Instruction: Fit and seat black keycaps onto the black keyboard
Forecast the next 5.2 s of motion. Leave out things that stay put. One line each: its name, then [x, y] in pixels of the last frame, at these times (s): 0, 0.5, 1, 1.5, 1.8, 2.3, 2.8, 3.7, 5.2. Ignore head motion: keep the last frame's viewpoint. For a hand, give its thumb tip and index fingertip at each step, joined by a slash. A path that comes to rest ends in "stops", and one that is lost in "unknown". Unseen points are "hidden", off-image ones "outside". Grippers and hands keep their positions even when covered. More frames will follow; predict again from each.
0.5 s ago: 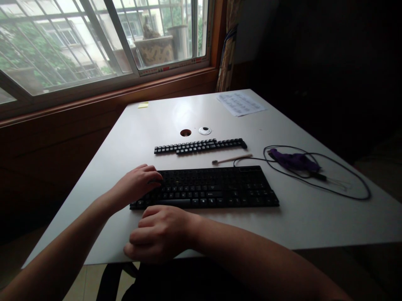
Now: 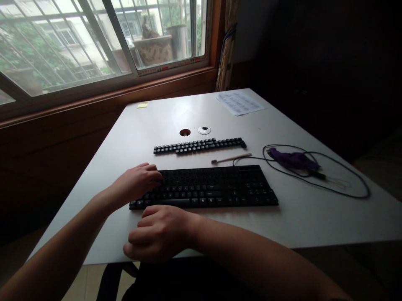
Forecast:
left hand: [160, 182]/[163, 181] [160, 184]/[163, 182] [161, 183]/[162, 183] [161, 182]/[162, 184] [161, 182]/[161, 184] [158, 178]/[157, 178] [135, 165]/[138, 166] [141, 172]/[146, 172] [141, 175]/[145, 173]
right hand: [135, 248]/[136, 248] [136, 246]/[138, 248] [135, 247]/[136, 249] [136, 247]/[137, 249] [135, 247]/[137, 249] [137, 246]/[139, 246] [147, 212]/[134, 206] [153, 207]/[136, 192] [171, 169]/[165, 162]

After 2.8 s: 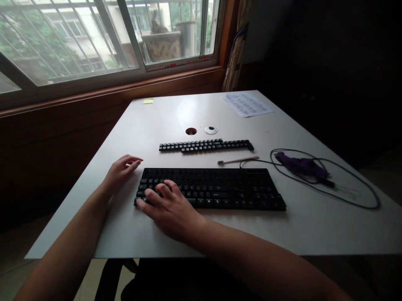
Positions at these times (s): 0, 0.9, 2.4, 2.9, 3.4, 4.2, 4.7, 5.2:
black keycap: [183, 150] [183, 150] [183, 150] [185, 150] [184, 154] [185, 163] [182, 166] [174, 179]
left hand: [142, 162]/[143, 162] [147, 169]/[152, 169] [147, 172]/[150, 169] [146, 173]/[147, 172] stops
right hand: [154, 209]/[140, 202] [159, 204]/[143, 189] [178, 168]/[172, 160] [191, 161]/[181, 154] [189, 161]/[181, 154] [184, 163]/[181, 162] [181, 166]/[180, 165] [173, 183]/[173, 180]

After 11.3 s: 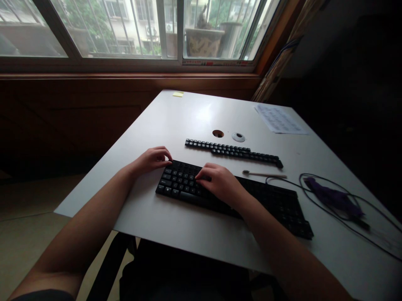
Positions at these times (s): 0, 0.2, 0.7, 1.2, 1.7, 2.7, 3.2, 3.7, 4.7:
black keycap: [214, 151] [214, 151] [214, 151] [214, 151] [214, 151] [213, 152] [213, 154] [211, 157] [214, 163]
right hand: [200, 180]/[197, 181] [199, 179]/[199, 181] [197, 175]/[196, 166] [197, 176]/[195, 164] [197, 176]/[195, 163] [218, 162]/[213, 149] [217, 162]/[212, 151] [215, 162]/[209, 157] [217, 162]/[214, 163]

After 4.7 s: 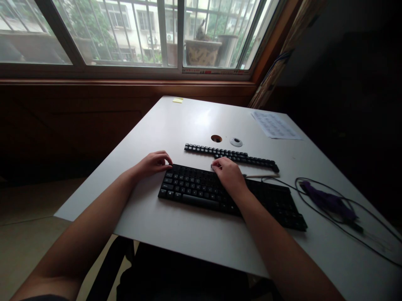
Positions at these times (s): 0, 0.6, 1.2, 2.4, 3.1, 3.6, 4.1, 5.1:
black keycap: [213, 167] [207, 172] [203, 180] [203, 181] [202, 182] [203, 182] [203, 181] hidden
right hand: [216, 166]/[213, 167] [210, 173]/[209, 170] [205, 182]/[204, 181] [205, 184]/[205, 183] [204, 183]/[203, 183] [205, 183]/[204, 185] [207, 173]/[206, 174] [202, 182]/[200, 169]

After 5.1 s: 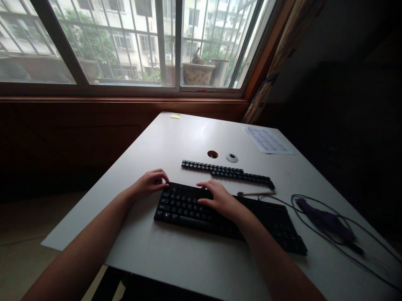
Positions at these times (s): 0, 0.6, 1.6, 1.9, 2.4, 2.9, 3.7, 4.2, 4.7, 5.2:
black keycap: [213, 172] [213, 172] [213, 172] [213, 172] [209, 173] [207, 175] [208, 182] [209, 184] [210, 186] [205, 195]
right hand: [199, 201]/[197, 187] [202, 199]/[197, 185] [208, 188]/[203, 178] [219, 183]/[214, 169] [218, 186]/[212, 171] [210, 185]/[203, 175] [212, 184]/[204, 176] [211, 184]/[206, 183] [213, 185]/[210, 185] [209, 198]/[206, 195]

